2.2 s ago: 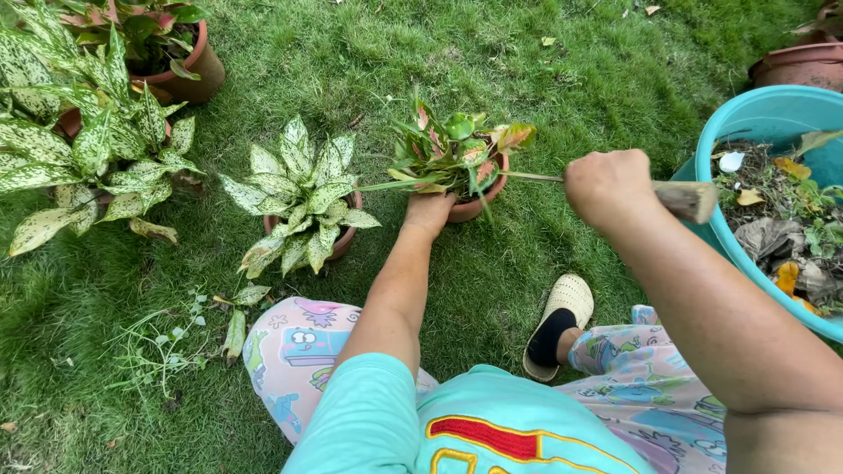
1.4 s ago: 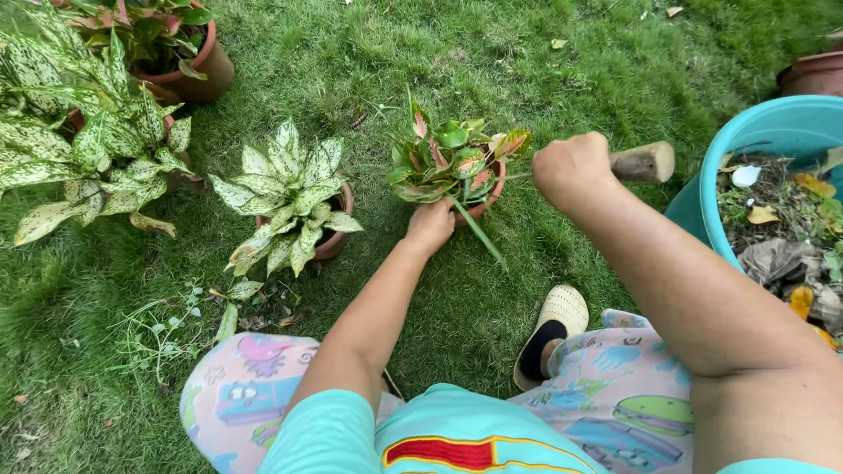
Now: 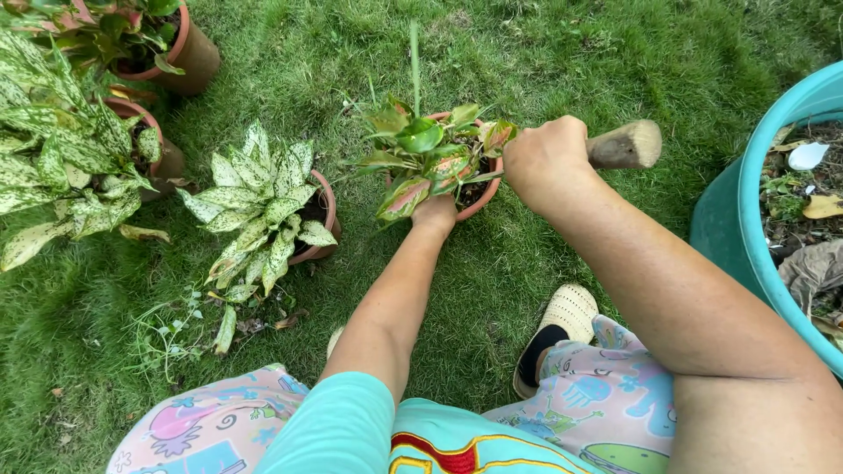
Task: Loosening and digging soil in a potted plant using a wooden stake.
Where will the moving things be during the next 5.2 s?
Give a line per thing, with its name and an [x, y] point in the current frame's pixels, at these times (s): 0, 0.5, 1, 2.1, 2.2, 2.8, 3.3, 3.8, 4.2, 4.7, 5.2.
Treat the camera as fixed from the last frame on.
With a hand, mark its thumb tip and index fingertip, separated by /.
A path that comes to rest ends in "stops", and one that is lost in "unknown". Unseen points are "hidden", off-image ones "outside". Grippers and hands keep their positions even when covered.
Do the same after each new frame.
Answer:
wooden-handled digging tool: [585, 153] [584, 163] [581, 181] [570, 181] [578, 174] [603, 166] [598, 177] [595, 184] [576, 194] [554, 190] [571, 192]
bunch of grassy weeds: [419, 125] [441, 137] [443, 139] [443, 146] [441, 141] [412, 191] [441, 214] [442, 215] [430, 224] [416, 231] [411, 231]
left hand: [436, 210]/[430, 203] [436, 191]/[431, 186] [445, 205]/[442, 189] [441, 209]/[437, 200] [435, 209]/[436, 199] [420, 209]/[422, 191] [449, 219]/[452, 211] [444, 167]/[473, 150] [448, 166]/[471, 158] [443, 186]/[460, 182] [451, 205]/[440, 199]
right hand: [538, 185]/[551, 168] [527, 190]/[537, 182] [526, 199]/[535, 194] [526, 204]/[539, 191] [527, 199]/[538, 190] [539, 191]/[557, 192] [537, 190]/[545, 194] [541, 204]/[553, 193] [524, 212]/[534, 205] [515, 218]/[528, 206] [533, 218]/[538, 202]

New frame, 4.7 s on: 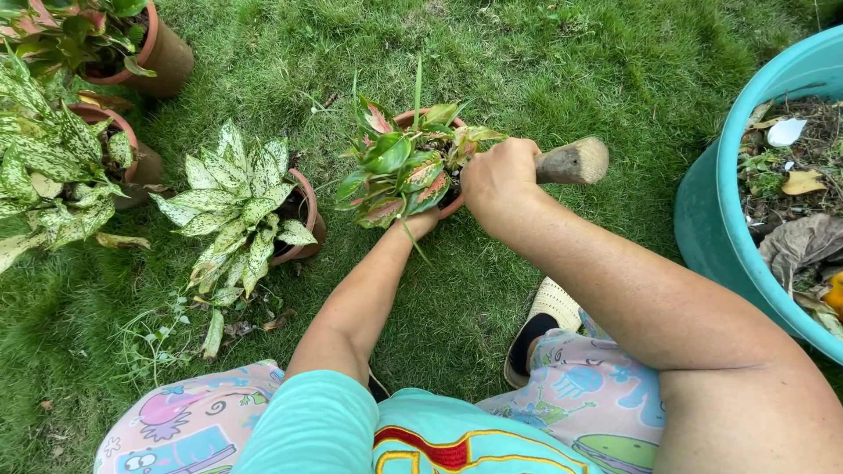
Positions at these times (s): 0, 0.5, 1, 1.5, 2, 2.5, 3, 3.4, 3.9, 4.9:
wooden-handled digging tool: [537, 167] [554, 169] [568, 173] [570, 167] [562, 169] [550, 184] [539, 177] [542, 166] [523, 160] [507, 167]
bunch of grassy weeds: [404, 217] [400, 218] [432, 137] [401, 120] [356, 154] [373, 209] [387, 182] [416, 195] [407, 187] [408, 198]
left hand: [429, 170]/[446, 165] [438, 188]/[427, 183] [461, 140]/[459, 140] [428, 148]/[423, 138] [361, 158]/[360, 162] [372, 200]/[376, 195] [404, 201]/[408, 195] [427, 210]/[436, 201] [390, 167]/[420, 137] [404, 172]/[423, 173]
right hand: [499, 198]/[513, 186] [517, 197]/[522, 180] [513, 195]/[522, 191] [519, 194]/[530, 187] [512, 192]/[524, 187] [485, 198]/[502, 206] [472, 168]/[490, 180] [482, 186]/[501, 181] [472, 180]/[481, 179] [467, 188]/[477, 175]

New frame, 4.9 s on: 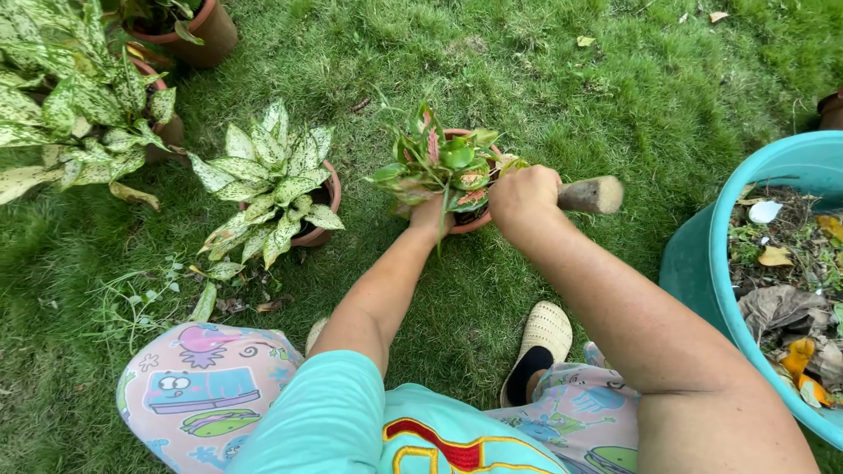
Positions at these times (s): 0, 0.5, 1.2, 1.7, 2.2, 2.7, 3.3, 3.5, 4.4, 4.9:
wooden-handled digging tool: [556, 196] [563, 188] [563, 173] [567, 176] [553, 182] [562, 173] [556, 174] [553, 177] [558, 180] [559, 183]
left hand: [446, 183]/[461, 188] [444, 174]/[470, 172] [456, 189]/[459, 190] [463, 177]/[467, 179] [438, 168]/[463, 161] [453, 169]/[466, 164] [460, 166]/[480, 162] [466, 171]/[478, 167] [472, 206]/[468, 193] [481, 210]/[485, 194]
right hand: [514, 209]/[524, 199] [521, 205]/[527, 193] [527, 202]/[532, 186] [525, 202]/[531, 188] [519, 207]/[521, 191] [526, 196]/[530, 178] [525, 201]/[529, 183] [519, 201]/[527, 184] [522, 203]/[526, 189] [530, 207]/[534, 191]

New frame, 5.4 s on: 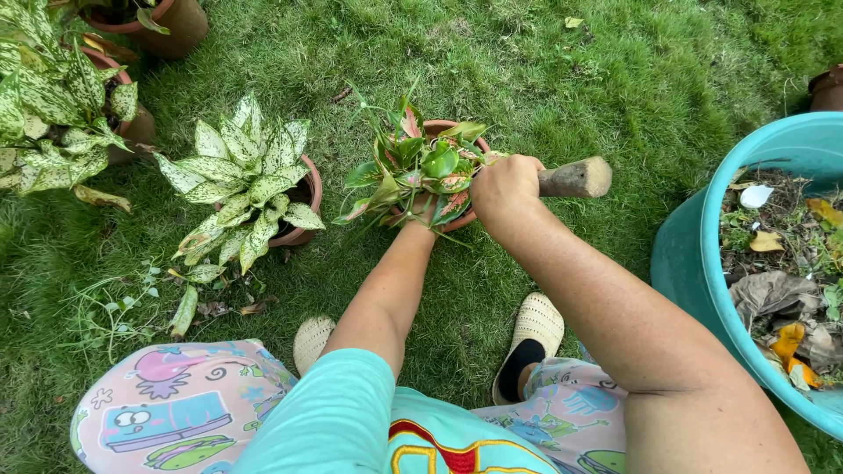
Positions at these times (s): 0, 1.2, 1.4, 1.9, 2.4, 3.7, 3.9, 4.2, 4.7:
wooden-handled digging tool: [539, 182] [555, 167] [556, 168] [551, 168] [552, 161] [524, 153] [528, 153] [553, 156] [534, 171]
bunch of grassy weeds: [421, 219] [433, 197] [444, 205] [440, 206] [426, 210] [395, 208] [395, 205] [393, 173] [403, 202]
left hand: [479, 203]/[491, 183] [461, 190]/[463, 169] [426, 168]/[455, 154] [432, 158]/[463, 151] [463, 168]/[476, 163] [436, 185]/[462, 184] [433, 189]/[457, 179] [410, 178]/[416, 183] [432, 194]/[434, 184]
right hand: [502, 207]/[510, 191] [516, 193]/[523, 180] [514, 189]/[519, 177] [514, 190]/[518, 176] [519, 191]/[523, 172] [489, 181]/[496, 163] [491, 179]/[498, 164] [504, 180]/[515, 163] [498, 193]/[506, 175]

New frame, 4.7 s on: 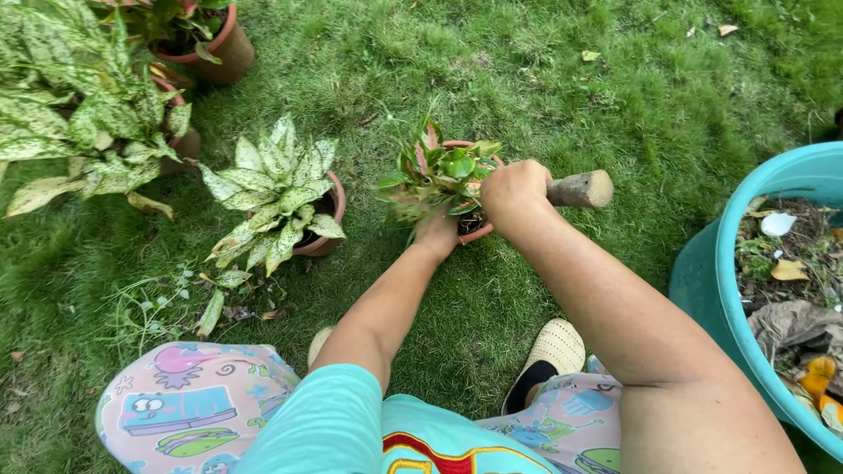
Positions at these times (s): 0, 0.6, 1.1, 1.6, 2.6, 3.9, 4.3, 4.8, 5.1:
bunch of grassy weeds: [419, 220] [421, 221] [401, 206] [386, 200] [396, 230] [417, 214] [414, 227] [395, 226] [397, 211]
left hand: [448, 213]/[450, 204] [458, 201]/[455, 185] [424, 209]/[425, 196] [431, 223]/[435, 207] [421, 229]/[423, 211] [440, 226]/[440, 225] [461, 220]/[457, 217] [443, 226]/[435, 220] [427, 229]/[416, 216]

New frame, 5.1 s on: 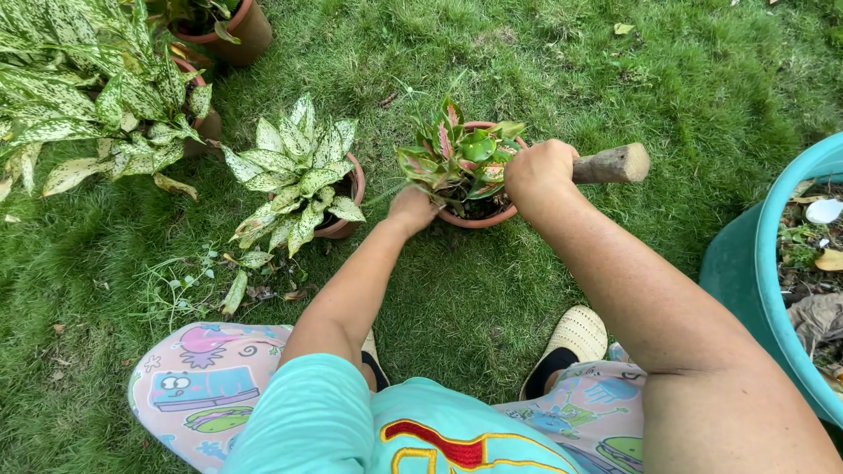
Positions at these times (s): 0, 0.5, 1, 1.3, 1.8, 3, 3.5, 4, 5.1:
wooden-handled digging tool: [572, 169] [580, 170] [582, 172] [579, 172] [579, 185] [580, 233] [599, 256] [591, 280] [604, 274]
bunch of grassy weeds: [410, 187] [419, 216] [420, 213] [446, 205] [409, 234] [432, 206] [439, 171] [439, 174] [451, 173]
left hand: [439, 205]/[429, 192] [474, 200]/[478, 172] [479, 193]/[484, 173] [463, 203]/[472, 183] [393, 241]/[406, 226] [489, 170]/[500, 171] [470, 197]/[459, 179] [452, 181]/[443, 172] [455, 179]/[455, 167]
right hand: [537, 194]/[543, 179] [542, 187]/[546, 175] [544, 194]/[548, 178] [547, 197]/[549, 181] [548, 211]/[549, 192] [533, 225]/[542, 227] [552, 245]/[555, 248] [544, 252]/[532, 244] [565, 250]/[550, 238]

